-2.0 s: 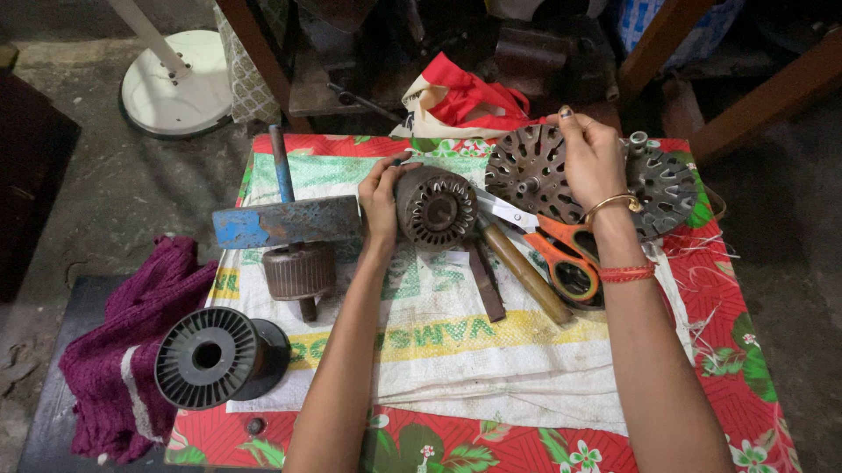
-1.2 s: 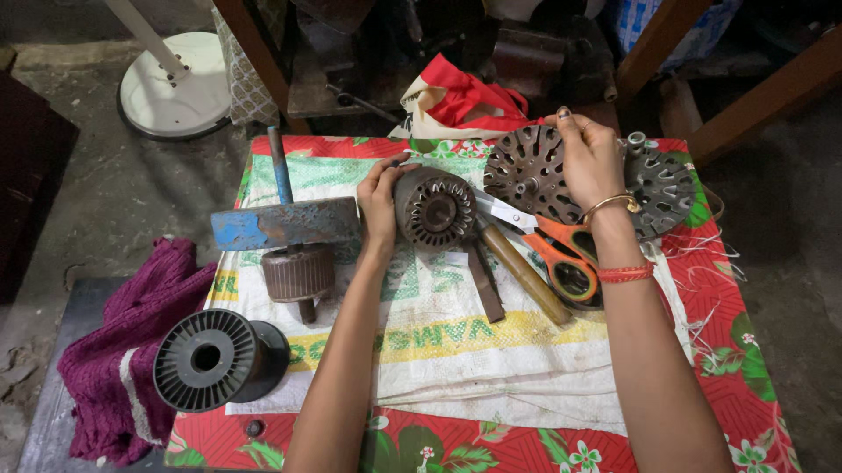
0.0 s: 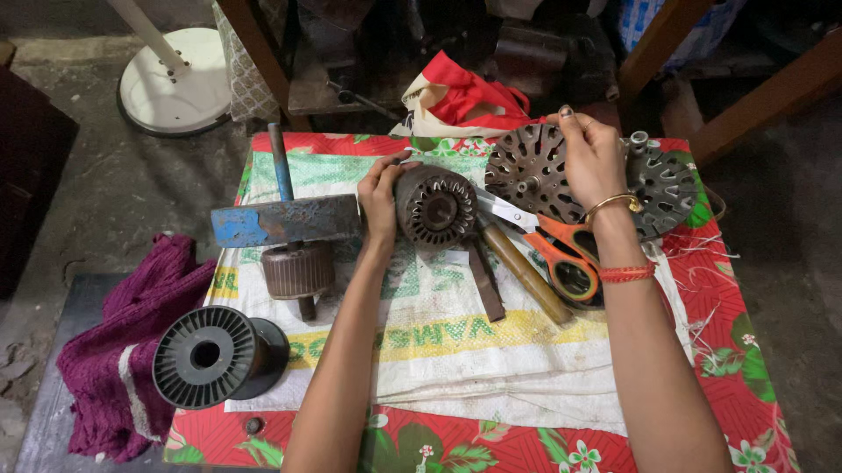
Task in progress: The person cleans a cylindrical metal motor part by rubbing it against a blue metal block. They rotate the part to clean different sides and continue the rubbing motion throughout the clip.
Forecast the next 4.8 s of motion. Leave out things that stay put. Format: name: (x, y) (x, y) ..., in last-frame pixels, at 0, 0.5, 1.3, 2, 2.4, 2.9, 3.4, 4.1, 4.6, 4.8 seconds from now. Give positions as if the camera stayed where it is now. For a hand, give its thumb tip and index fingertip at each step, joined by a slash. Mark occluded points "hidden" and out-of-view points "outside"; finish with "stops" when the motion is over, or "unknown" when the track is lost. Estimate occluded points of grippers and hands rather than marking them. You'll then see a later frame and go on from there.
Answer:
small white insulation paper piece: (455, 258) (455, 258) (455, 258) (457, 249) (462, 236) (473, 234) (465, 236) (460, 237) stops
left hand: (393, 165)/(406, 153) (394, 166)/(405, 155) (396, 167)/(408, 154) (400, 168)/(419, 153) stops
right hand: (567, 111)/(551, 121) (565, 111)/(551, 121) (539, 126)/(548, 116) (468, 260)/(472, 255) (465, 240)/(474, 239) (469, 244)/(472, 209) (465, 246)/(470, 227) (457, 241)/(462, 234) (457, 241)/(459, 225) (454, 244)/(454, 233)

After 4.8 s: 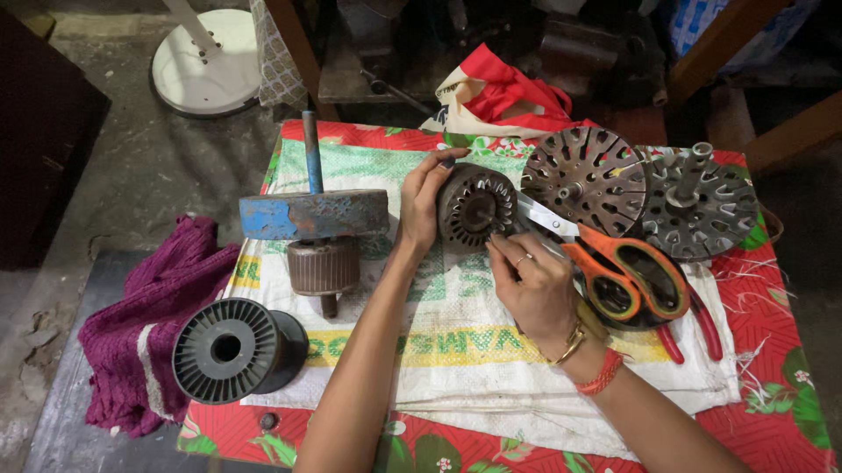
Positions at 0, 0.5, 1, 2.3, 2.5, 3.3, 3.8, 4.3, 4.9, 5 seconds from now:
dark cylindrical slotted motor stator: (476, 205) (476, 203) (477, 206) (473, 207) (476, 206) (471, 210) (464, 214) (455, 216) (401, 133) (365, 145)
left hand: (443, 167)/(463, 153) (444, 169)/(467, 155) (445, 167)/(464, 154) (446, 167)/(466, 162) (447, 168)/(463, 170) (447, 173)/(469, 168) (429, 168)/(473, 170) (419, 161)/(474, 159) (451, 207)/(386, 137) (481, 224)/(441, 141)
right hand: (492, 248)/(494, 236) (493, 244)/(489, 232) (503, 255)/(508, 245) (501, 247)/(504, 235) (503, 245)/(505, 236) (505, 244)/(522, 209) (453, 260)/(466, 174) (447, 245)/(483, 180) (401, 161)/(447, 93) (381, 163)/(414, 100)

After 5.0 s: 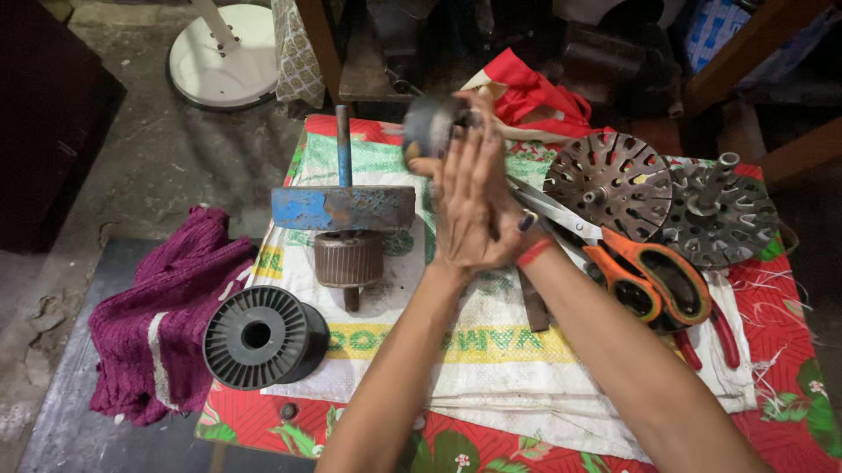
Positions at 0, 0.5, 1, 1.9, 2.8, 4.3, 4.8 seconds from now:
dark cylindrical slotted motor stator: (437, 131) (411, 145) (429, 146) (429, 146) (429, 146) (429, 146) (436, 156)
blue metal block with shaft and ribbed rotor: (345, 217) (345, 217) (345, 217) (363, 226) (394, 247) (467, 216) (484, 235)
left hand: (521, 218)/(485, 135) (504, 189)/(460, 124) (482, 180)/(441, 130) (496, 179)/(462, 128) (563, 218)/(566, 156) (500, 301)/(532, 287) (435, 182)/(389, 126)
right hand: (418, 155)/(456, 95) (421, 139)/(405, 111) (388, 76)/(406, 37) (365, 140)/(360, 169) (446, 149)/(424, 184) (494, 138)/(484, 160) (492, 137)/(485, 164)

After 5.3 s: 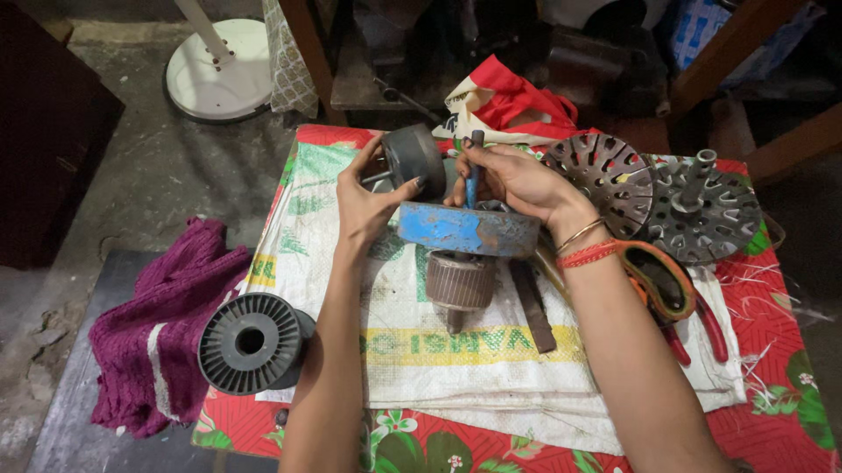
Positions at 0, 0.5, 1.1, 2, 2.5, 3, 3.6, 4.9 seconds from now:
dark cylindrical slotted motor stator: (413, 163) (362, 163) stops
blue metal block with shaft and ribbed rotor: (467, 238) (469, 237) (467, 237) (470, 235) (470, 213) (465, 179) (464, 182) (471, 229)
dark brown sandpaper strip: (533, 309) (533, 309) (533, 309) (533, 309) (533, 309) (533, 309) (528, 298) (485, 263)
left hand: (416, 185)/(382, 135) (372, 169)/(322, 143) (367, 168)/(340, 135) (434, 238)/(423, 193) (437, 220)/(418, 175) (427, 180)/(411, 148) (427, 179)/(410, 144) (437, 208)/(425, 199)
right hand: (470, 146)/(464, 172) (471, 146)/(467, 175) (469, 146)/(465, 172) (525, 261)/(484, 179) (521, 231)/(472, 175) (494, 179)/(481, 138) (522, 305)/(540, 291) (479, 305)/(481, 267)

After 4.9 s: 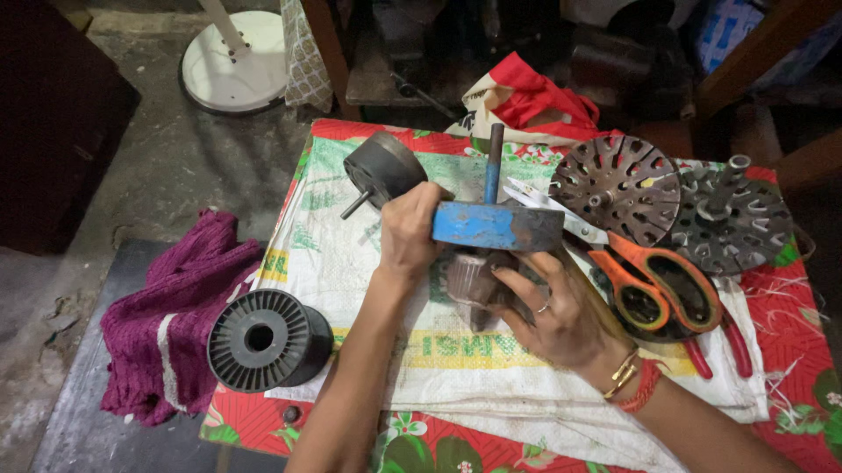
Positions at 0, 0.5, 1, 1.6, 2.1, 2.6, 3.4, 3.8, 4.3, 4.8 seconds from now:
dark cylindrical slotted motor stator: (385, 169) (385, 169) (385, 169) (385, 169) (385, 169) (385, 169) (385, 169) (389, 165) (367, 179) (364, 187)
blue metal block with shaft and ribbed rotor: (493, 231) (481, 213) (483, 211) (483, 213) (483, 209) (486, 210) (486, 212) (480, 214) (480, 213) (498, 207)
dark brown sandpaper strip: (507, 267) (531, 228) (529, 231) (535, 238) (528, 229) (520, 230) hidden hidden hidden hidden
left hand: (459, 208)/(448, 199) (442, 193)/(435, 187) (455, 198)/(437, 186) (453, 198)/(437, 185) (453, 197)/(439, 188) (457, 200)/(446, 186) (462, 225)/(435, 177) (417, 170)/(362, 127) (394, 181)/(352, 139) (473, 227)/(477, 166)
right hand: (498, 310)/(503, 271) (505, 280)/(488, 248) (536, 264)/(518, 248) (486, 277)/(484, 264) (495, 275)/(490, 262) (506, 264)/(501, 253) (477, 291)/(499, 255) (476, 286)/(502, 251) (476, 287)/(502, 251) (477, 287)/(501, 235)

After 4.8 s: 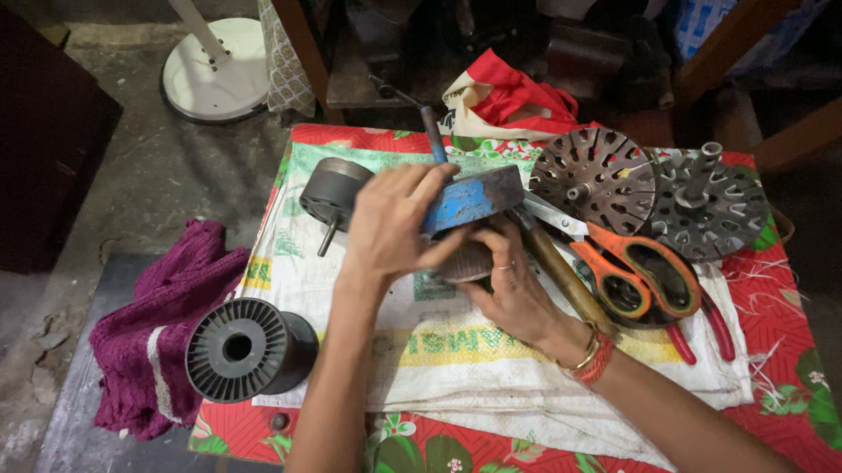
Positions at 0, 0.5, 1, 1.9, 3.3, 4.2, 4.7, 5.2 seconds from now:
blue metal block with shaft and ribbed rotor: (467, 205) (459, 186) stops
left hand: (443, 226)/(442, 166) (421, 203)/(432, 156) (443, 213)/(417, 162) (426, 187)/(419, 168) (429, 185)/(418, 174) (428, 188)/(416, 174) (424, 188)/(417, 176) (428, 201)/(398, 170)
right hand: (455, 285)/(473, 232) (452, 258)/(453, 213) (490, 231)/(481, 208) (482, 242)/(475, 221) (461, 260)/(463, 235) (477, 237)/(475, 224) (473, 246)/(471, 231) (483, 236)/(479, 216)

